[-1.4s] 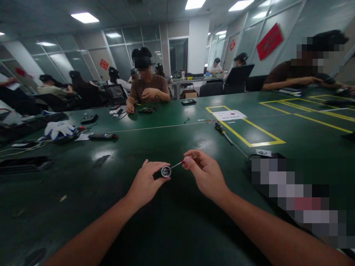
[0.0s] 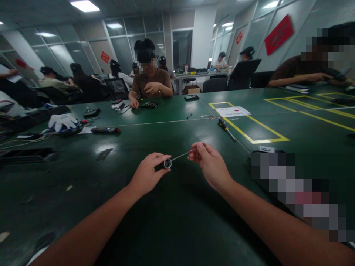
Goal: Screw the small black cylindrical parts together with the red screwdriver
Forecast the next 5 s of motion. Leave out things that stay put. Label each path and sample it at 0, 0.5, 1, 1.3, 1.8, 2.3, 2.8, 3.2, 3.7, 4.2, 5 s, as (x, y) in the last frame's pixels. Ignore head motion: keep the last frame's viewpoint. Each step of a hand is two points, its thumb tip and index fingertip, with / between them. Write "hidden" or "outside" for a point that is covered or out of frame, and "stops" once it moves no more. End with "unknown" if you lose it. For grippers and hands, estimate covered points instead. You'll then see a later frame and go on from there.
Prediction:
right hand: (196, 142)/(192, 147) (189, 148)/(186, 150) (189, 149)/(187, 150) (194, 142)/(191, 151) (192, 146)/(189, 149) (190, 149)/(186, 149) (189, 149)/(185, 151) (189, 149)/(187, 150) (197, 142)/(194, 148) (191, 146)/(188, 149) (189, 148)/(187, 149)

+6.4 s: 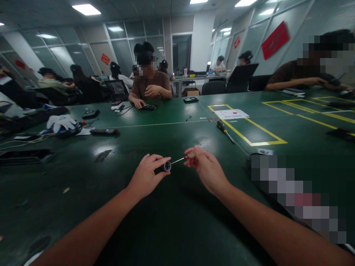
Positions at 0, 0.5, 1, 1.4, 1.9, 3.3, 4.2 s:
right hand: (193, 147)/(186, 153) (194, 146)/(192, 153) (194, 146)/(190, 150) (188, 154)/(184, 154) (189, 156)/(184, 155) (190, 150)/(187, 153) (188, 151)/(184, 153)

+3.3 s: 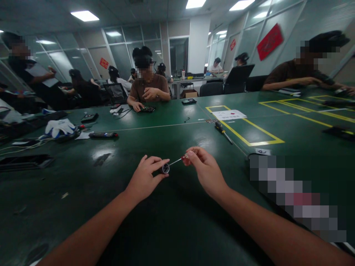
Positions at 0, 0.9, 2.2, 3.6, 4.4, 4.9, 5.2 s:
right hand: (187, 151)/(184, 154) (186, 152)/(182, 154) (190, 149)/(186, 153) (186, 152)/(182, 154) (192, 145)/(189, 152) (187, 150)/(183, 153) (187, 151)/(183, 152)

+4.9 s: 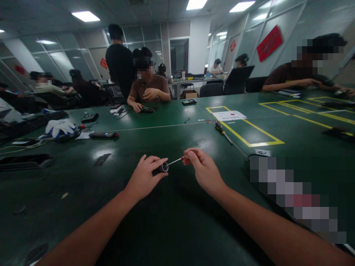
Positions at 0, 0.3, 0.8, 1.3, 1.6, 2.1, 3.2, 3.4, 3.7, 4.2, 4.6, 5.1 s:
small red screwdriver: (181, 159) (181, 158) (182, 161) (184, 159) (182, 157) (180, 158) (186, 154) (189, 151) (189, 149) (189, 151) stops
black cylinder with silver rim: (164, 168) (163, 166) (164, 168) (163, 166) (163, 167) (162, 167) (159, 165) (160, 166) (165, 168) (166, 165) (130, 149) (97, 153)
left hand: (164, 172)/(168, 159) (164, 171)/(167, 158) (164, 172)/(168, 160) (162, 170)/(168, 159) (163, 171)/(167, 159) (162, 171)/(167, 159) (160, 168)/(163, 158) (161, 170)/(165, 160) (164, 172)/(170, 167) (170, 165)/(172, 165) (138, 145)/(138, 142) (97, 146)/(99, 144)
right hand: (188, 151)/(184, 153) (188, 151)/(184, 153) (189, 150)/(184, 154) (193, 148)/(191, 154) (190, 148)/(187, 152) (186, 152)/(183, 153) (197, 145)/(193, 149) (201, 142)/(197, 146) (203, 140)/(198, 144) (201, 141)/(197, 146) stops

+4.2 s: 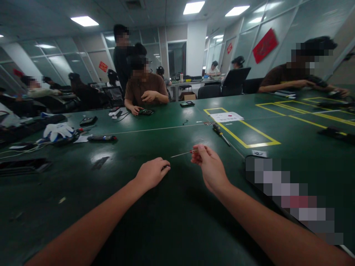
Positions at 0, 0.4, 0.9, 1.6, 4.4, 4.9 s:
small red screwdriver: (186, 153) (185, 154) (184, 155) (183, 156) (179, 161) (181, 160)
black cylinder with silver rim: (164, 168) (128, 152) (95, 157) (77, 159) hidden hidden
left hand: (168, 167)/(170, 167) (136, 148)/(136, 145) (95, 150)/(97, 148) (77, 155)/(80, 148) unknown
right hand: (198, 143)/(193, 148) (197, 144)/(193, 148) (196, 144)/(191, 149) (195, 144)/(191, 149) (189, 148)/(185, 154) (191, 147)/(186, 154)

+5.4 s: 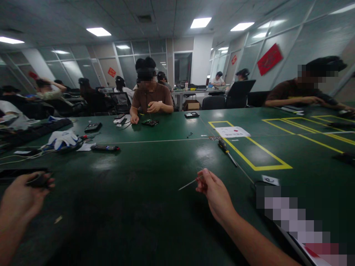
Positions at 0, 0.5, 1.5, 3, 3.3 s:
small red screwdriver: (192, 183) (202, 197) (190, 184) (188, 189) (184, 186)
black cylinder with silver rim: (39, 181) (154, 180) (164, 190) (168, 195) (167, 192)
left hand: (45, 173)/(45, 172) (160, 184)/(160, 179) (168, 193)/(168, 194) (173, 198)/(172, 197) (172, 196)/(171, 194)
right hand: (203, 168)/(197, 175) (202, 169)/(201, 182) (202, 173)/(196, 174) (197, 173)/(193, 181) (194, 176)/(190, 179)

